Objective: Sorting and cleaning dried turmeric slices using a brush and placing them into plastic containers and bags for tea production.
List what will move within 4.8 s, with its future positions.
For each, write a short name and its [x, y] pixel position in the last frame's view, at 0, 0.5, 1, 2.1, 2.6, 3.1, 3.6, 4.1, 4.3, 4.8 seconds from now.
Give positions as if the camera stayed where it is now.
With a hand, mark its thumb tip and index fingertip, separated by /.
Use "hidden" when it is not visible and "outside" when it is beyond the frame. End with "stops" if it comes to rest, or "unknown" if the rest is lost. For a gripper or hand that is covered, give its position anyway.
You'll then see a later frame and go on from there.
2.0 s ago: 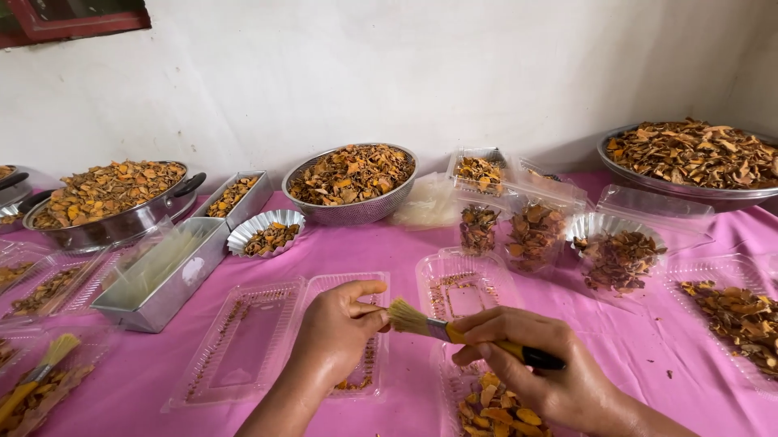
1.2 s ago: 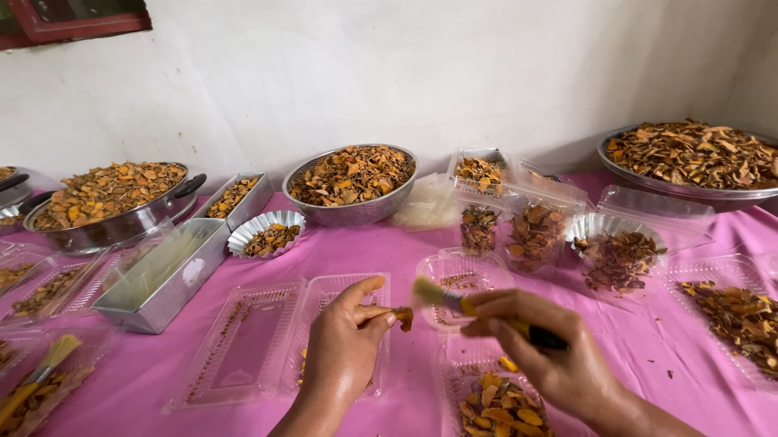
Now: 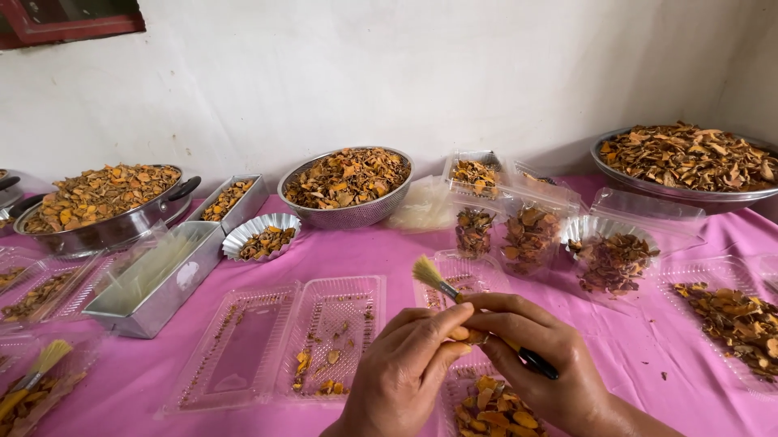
yellow-handled brush with black tip: [481, 318] [491, 302] [496, 314] [511, 294] [510, 297] stops
open clear clamshell container: [284, 342] [284, 342] [284, 342] [284, 342] [284, 342] [285, 335] [286, 336] [291, 338] [290, 337] [299, 333]
curved dried turmeric slice: [462, 334] [443, 325] [401, 311] hidden hidden hidden hidden hidden hidden hidden
left hand: [468, 343]/[466, 303] [437, 332]/[444, 321] [399, 318]/[404, 299] [323, 373]/[334, 362] [265, 355]/[319, 338] [291, 360]/[321, 356] [301, 363]/[334, 349] [318, 363]/[330, 352] [306, 360]/[342, 337] [316, 372]/[352, 334]
right hand: [478, 339]/[463, 325] [484, 327]/[474, 302] [507, 320]/[486, 313] [516, 290]/[496, 291] [513, 293]/[492, 295] [514, 294]/[492, 296] [511, 297]/[489, 300] stops

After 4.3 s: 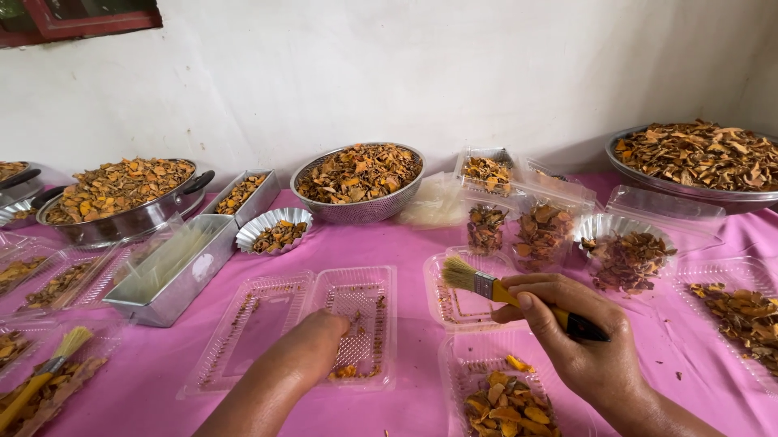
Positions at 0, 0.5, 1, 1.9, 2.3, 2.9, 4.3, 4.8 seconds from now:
yellow-handled brush with black tip: [520, 297] [519, 298] [519, 299] [516, 303] [516, 308] [500, 328] [535, 281] [528, 289]
thin dried turmeric piece: hidden hidden hidden [343, 343] [357, 340] [413, 307] hidden hidden
left hand: [315, 355]/[350, 333] [325, 367]/[360, 330] [356, 335]/[352, 344] [332, 346]/[327, 346] [365, 324]/[369, 315] [407, 309]/[409, 294] outside/[542, 420] [361, 330]/[365, 318]
right hand: [523, 297]/[502, 298] [520, 298]/[500, 301] [521, 297]/[500, 310] [519, 302]/[498, 306] [519, 305]/[499, 306] [508, 314]/[485, 316] [544, 270]/[529, 273] [532, 279]/[513, 280]

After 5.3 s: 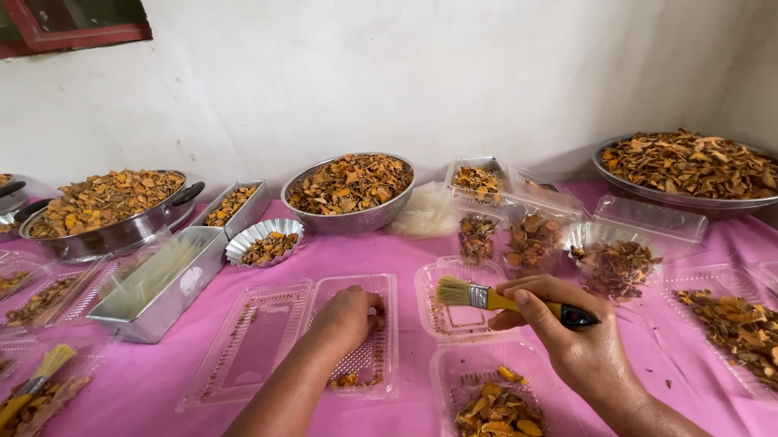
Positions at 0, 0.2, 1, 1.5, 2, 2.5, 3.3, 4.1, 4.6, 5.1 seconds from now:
yellow-handled brush with black tip: [514, 301] [515, 301] [511, 303] [512, 305] [512, 306] [492, 312] [407, 297] [512, 276] [507, 280] [506, 283]
small dried turmeric pieces: [348, 380] [348, 380] [348, 380] [354, 378] [350, 374] [339, 348] [335, 331] hidden hidden hidden
left hand: [373, 321]/[388, 315] [359, 333]/[369, 342] [349, 394]/[350, 387] [339, 368]/[362, 376] [338, 370]/[356, 379] [344, 340]/[342, 333] [334, 328]/[338, 317] [489, 423]/[540, 401] [323, 379]/[326, 360] [318, 397]/[326, 363]
right hand: [518, 294]/[500, 297] [516, 294]/[498, 295] [513, 295]/[496, 299] [513, 296]/[495, 302] [512, 297]/[495, 300] [496, 297]/[479, 297] [404, 278]/[393, 289] [513, 261]/[501, 269] [508, 266]/[496, 270] [506, 270]/[494, 273]

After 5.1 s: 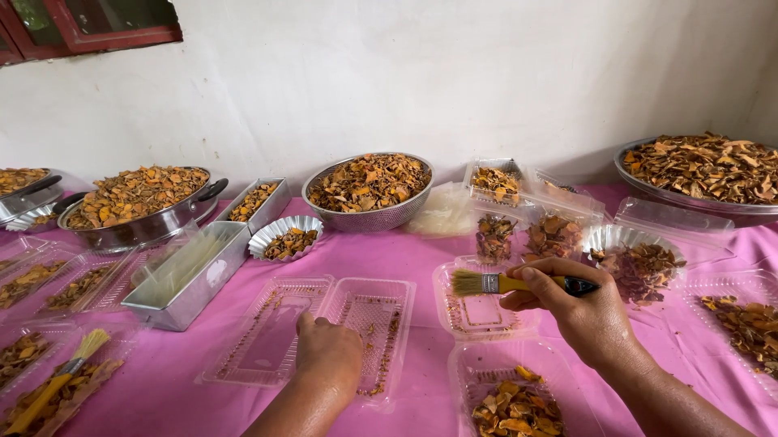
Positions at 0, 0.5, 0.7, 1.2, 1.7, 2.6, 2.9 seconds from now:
yellow-handled brush with black tip: [523, 284] [522, 284] [525, 284] [524, 285] [520, 289] [510, 298] [512, 287]
tiny turmeric fragment: hidden hidden hidden hidden hidden [375, 326] [416, 320]
left hand: [334, 390]/[342, 358] [332, 388]/[334, 361] [330, 376]/[320, 372] [327, 348]/[334, 340] [329, 344]/[344, 342] [380, 327]/[381, 329] [422, 329]/[420, 327]
right hand: [523, 271]/[511, 274] [523, 270]/[512, 276] [525, 270]/[512, 272] [524, 273]/[511, 278] [520, 277]/[507, 283] [515, 288]/[497, 289] [518, 278]/[502, 276]

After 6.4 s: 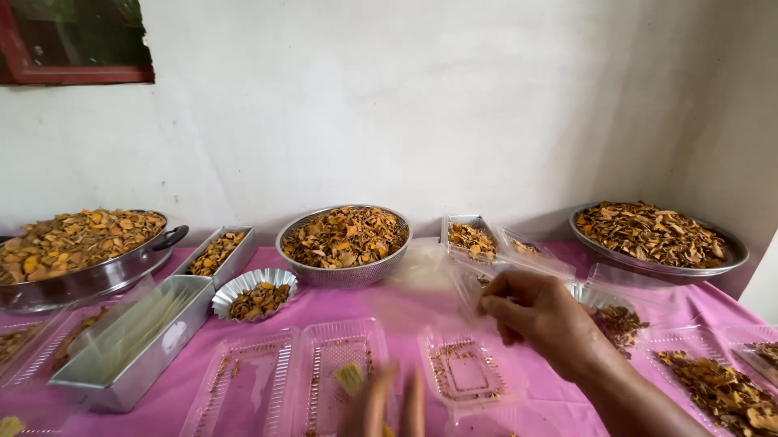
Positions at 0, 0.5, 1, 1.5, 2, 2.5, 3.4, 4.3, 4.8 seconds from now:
small clear zip bag: [472, 291] [472, 299] [472, 300] [468, 303] [473, 319] [491, 336] [487, 348] [476, 331] [472, 343]
left hand: [415, 398]/[406, 377] [493, 362]/[443, 258] [495, 359]/[448, 256] [494, 374]/[437, 259] [474, 350]/[451, 272] [503, 391]/[480, 283] [499, 393]/[481, 289] [485, 380]/[465, 282] [482, 396]/[473, 298]
right hand: [481, 306]/[481, 316] [486, 317]/[495, 332] [484, 296]/[495, 321] [476, 309]/[477, 320] [479, 312]/[480, 318] [465, 329]/[471, 356] [473, 348]/[464, 359] outside/[500, 431] unknown

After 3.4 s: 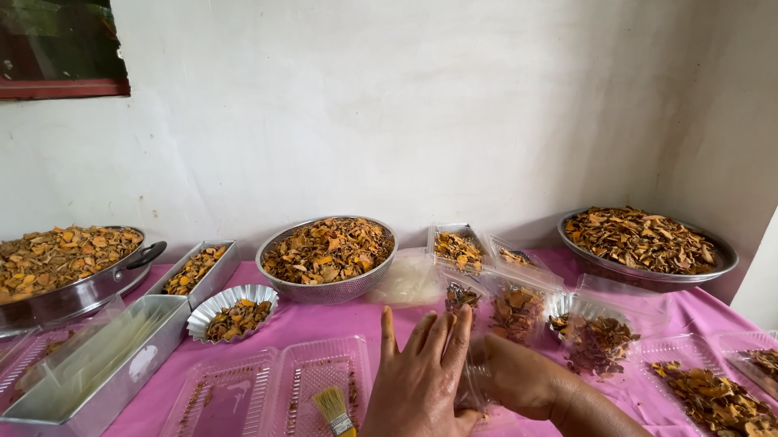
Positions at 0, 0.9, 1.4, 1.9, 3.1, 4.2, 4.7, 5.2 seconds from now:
small clear zip bag: [474, 370] [462, 352] [457, 367] [434, 359] [458, 381] [404, 331] [404, 328] [410, 318]
pinch of dried turmeric slices: hidden hidden hidden hidden [474, 367] [406, 345] [410, 341] [419, 327]
left hand: [488, 417]/[465, 308] [472, 406]/[449, 300] [468, 426]/[457, 317] [442, 425]/[438, 306] [471, 425]/[455, 332] [404, 314]/[400, 296] [378, 314]/[392, 273] [376, 311]/[380, 272]
right hand: [460, 370]/[450, 382] outside unknown

